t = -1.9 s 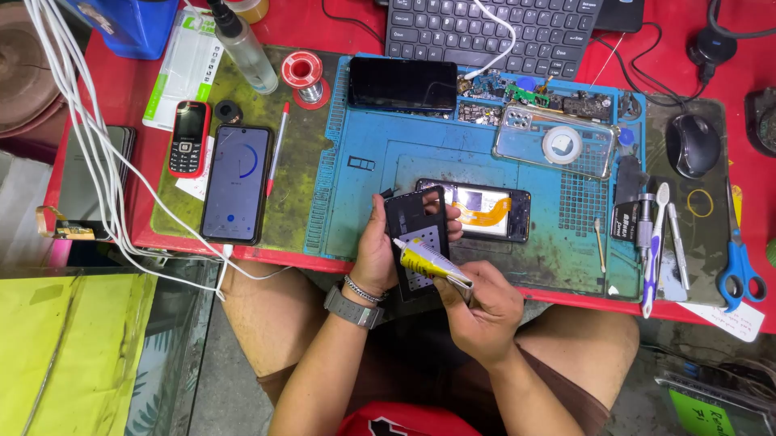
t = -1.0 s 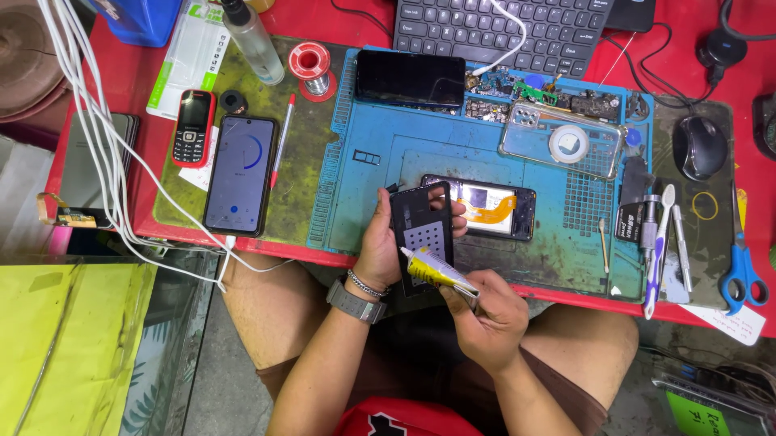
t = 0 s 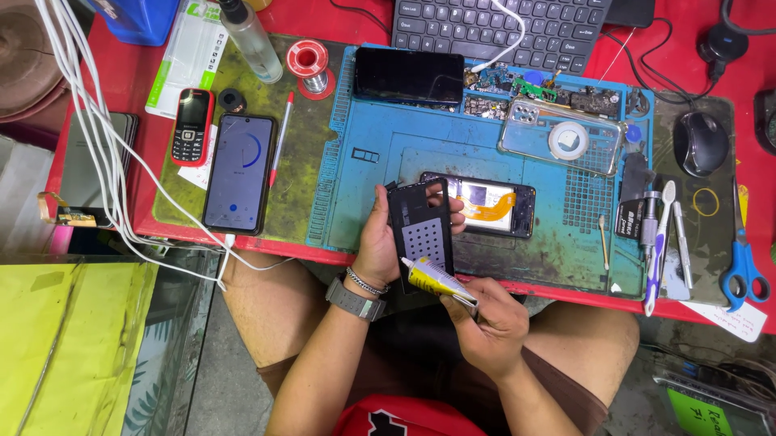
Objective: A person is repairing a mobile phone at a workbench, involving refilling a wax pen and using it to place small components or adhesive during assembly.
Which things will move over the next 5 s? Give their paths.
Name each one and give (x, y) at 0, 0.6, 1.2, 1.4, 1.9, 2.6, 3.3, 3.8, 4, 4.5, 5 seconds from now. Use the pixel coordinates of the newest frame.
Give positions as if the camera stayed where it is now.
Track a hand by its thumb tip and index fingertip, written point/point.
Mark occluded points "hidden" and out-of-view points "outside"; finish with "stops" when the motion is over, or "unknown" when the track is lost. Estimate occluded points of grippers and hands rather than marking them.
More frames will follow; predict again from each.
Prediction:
black phone back cover: (422, 233) (421, 232) (418, 232) (417, 232) (417, 232) (417, 231) (417, 234) (329, 213) (330, 203) (337, 203) (337, 203)
yellow glue tube: (440, 282) (440, 290) (442, 296) (444, 299) (444, 305) (445, 312) (458, 317) (563, 313) (542, 310) (527, 301) (517, 298)
small black glue cap: (392, 185) (392, 185) (392, 185) (392, 185) (392, 185) (392, 185) (392, 185) (392, 185) (392, 185) (388, 189) (405, 225)
left hand: (380, 186)/(443, 190) (378, 185)/(441, 190) (375, 185)/(439, 189) (374, 185)/(437, 187) (374, 184)/(436, 187) (374, 185)/(437, 188) (374, 185)/(438, 186) (256, 172)/(314, 159) (261, 155)/(268, 155) (390, 199)/(388, 173) (462, 296)/(463, 277)
right hand: (446, 299)/(448, 298) (447, 304)/(450, 308) (449, 312)/(453, 313) (450, 314)/(454, 316) (450, 318)/(457, 326) (451, 325)/(453, 323) (464, 332)/(471, 343) (569, 329)/(560, 316) (549, 324)/(540, 317) (531, 317)/(524, 306) (523, 313)/(513, 292)

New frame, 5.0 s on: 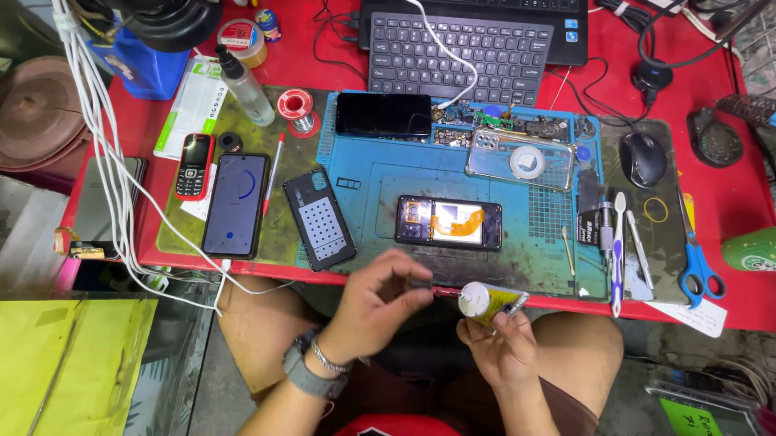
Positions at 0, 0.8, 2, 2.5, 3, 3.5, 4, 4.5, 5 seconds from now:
yellow glue tube: (491, 303) (482, 315) (482, 322) (474, 325) (479, 316) (473, 314) (472, 328) (471, 327) (547, 109)
small black glue cap: (382, 239) (417, 309) (419, 308) (426, 309) (432, 310) (428, 317) (424, 326) (430, 330) hidden
left hand: (431, 294)/(430, 277) (422, 315)/(420, 307) (417, 308)/(407, 308) (430, 313)/(424, 310) (430, 306)/(433, 281) (427, 307)/(425, 316) (423, 329)/(427, 327) (427, 336)/(414, 340) (343, 198)/(275, 188)
right hand: (497, 316)/(488, 298) (490, 327)/(476, 315) (481, 334)/(485, 312) (470, 334)/(476, 314) (477, 330)/(480, 311) (470, 327)/(473, 310) (470, 336)/(470, 318) (472, 337)/(472, 318) (557, 104)/(560, 111)

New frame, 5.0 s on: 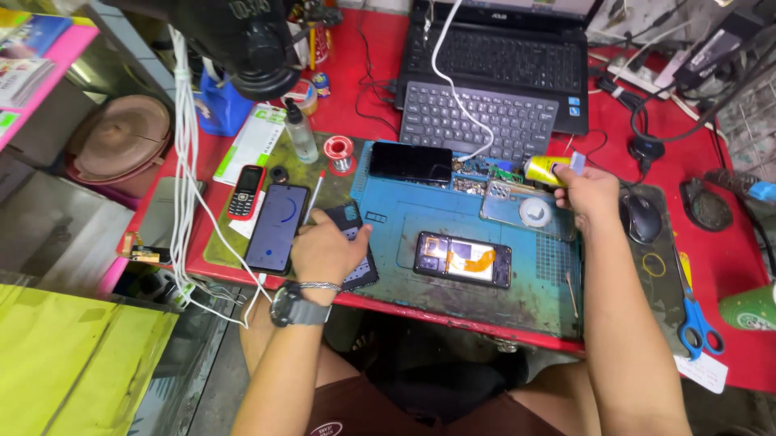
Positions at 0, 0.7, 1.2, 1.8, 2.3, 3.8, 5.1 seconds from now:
black phone back cover: (352, 246) (444, 260) (470, 256) (458, 256) (458, 255) (468, 256) (472, 256)
left hand: (369, 230)/(312, 216) (462, 289)/(424, 223) (423, 281)/(407, 217) (417, 277)/(420, 246) (417, 275)/(420, 247) (442, 275)/(444, 241) (461, 277)/(464, 243)
right hand: (560, 167)/(563, 173) (475, 331)/(471, 296) (485, 303)/(493, 265) (479, 284)/(478, 256) (478, 285)/(478, 257) (481, 275)/(479, 257) (476, 282)/(479, 248)

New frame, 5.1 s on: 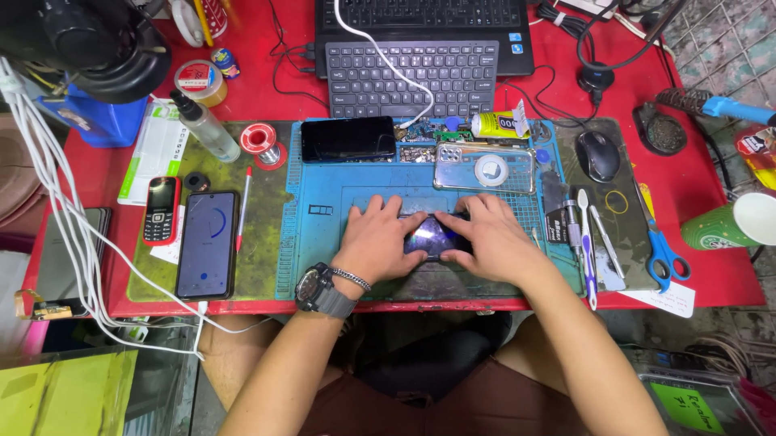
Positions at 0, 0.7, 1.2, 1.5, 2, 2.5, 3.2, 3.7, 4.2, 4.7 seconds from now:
left hand: (424, 256)/(422, 217) (423, 254)/(424, 217) (461, 257)/(468, 227) (475, 250)/(474, 227) (478, 254)/(477, 226) (478, 254)/(476, 224) (477, 254)/(470, 219) (469, 255)/(455, 226) (440, 264)/(437, 229) (409, 264)/(410, 232)
right hand: (442, 256)/(440, 218) (474, 256)/(470, 222) (471, 257)/(469, 219) (537, 191)/(539, 170) (582, 164)/(588, 138) (586, 163)/(595, 136) (586, 161)/(600, 127) (555, 174)/(561, 148) (451, 261)/(450, 223) (447, 261)/(448, 223)

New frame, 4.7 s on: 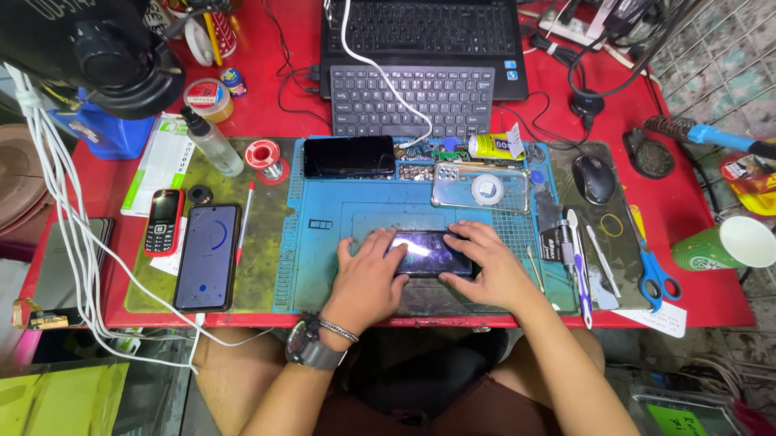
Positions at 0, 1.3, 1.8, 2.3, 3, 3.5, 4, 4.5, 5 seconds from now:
black phone back cover: (428, 254) (428, 254) (428, 254) (422, 254) (409, 248) (402, 297) (394, 322) (396, 334) (400, 333)
black smartphone under repair: (428, 256) (428, 256) (428, 256) (423, 255) (409, 249) (402, 298) (394, 323) (396, 335) (400, 336)
left hand: (405, 279)/(406, 248) (385, 287)/(378, 275) (387, 288)/(386, 276) (390, 277)/(393, 269) (396, 276)/(395, 248) (405, 302)/(406, 293) (399, 324)/(399, 314) (389, 339)/(387, 325) (398, 338)/(396, 327)
right hand: (442, 277)/(443, 239) (442, 275)/(443, 240) (442, 275)/(443, 241) (439, 283)/(441, 243) (439, 253)/(427, 238) (440, 298)/(425, 285) (412, 337)/(400, 331) (433, 350)/(423, 323) (409, 358)/(410, 359)

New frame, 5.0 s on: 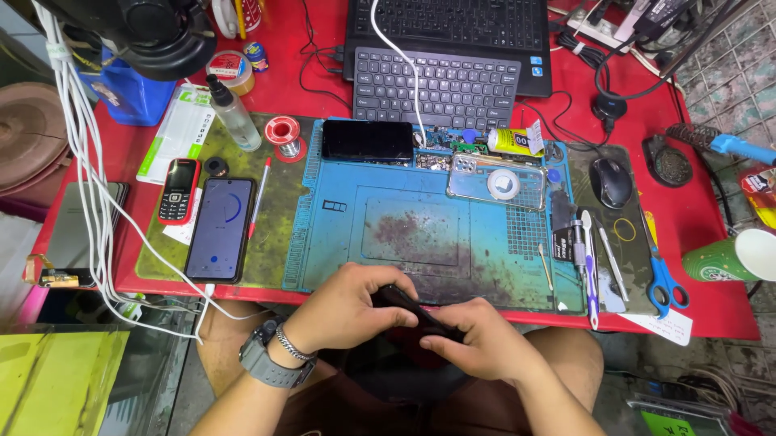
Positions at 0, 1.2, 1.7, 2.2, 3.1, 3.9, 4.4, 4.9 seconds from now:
black smartphone under repair: (418, 315) (432, 253) (453, 230) (449, 234) (444, 234) (432, 241) (378, 324) (399, 346)
left hand: (414, 319)/(412, 308) (394, 280)/(387, 264) (34, 109)/(48, 143) (83, 70)/(93, 70) (103, 90)/(93, 82) (324, 274)/(315, 238) (386, 344)/(397, 294) (418, 373)/(432, 335)
right hand: (422, 339)/(423, 341) (423, 287)/(423, 269) (448, 258)/(447, 242) (444, 259)/(443, 240) (440, 261)/(441, 246) (427, 268)/(429, 249) (443, 335)/(441, 297) (426, 317)/(423, 322)

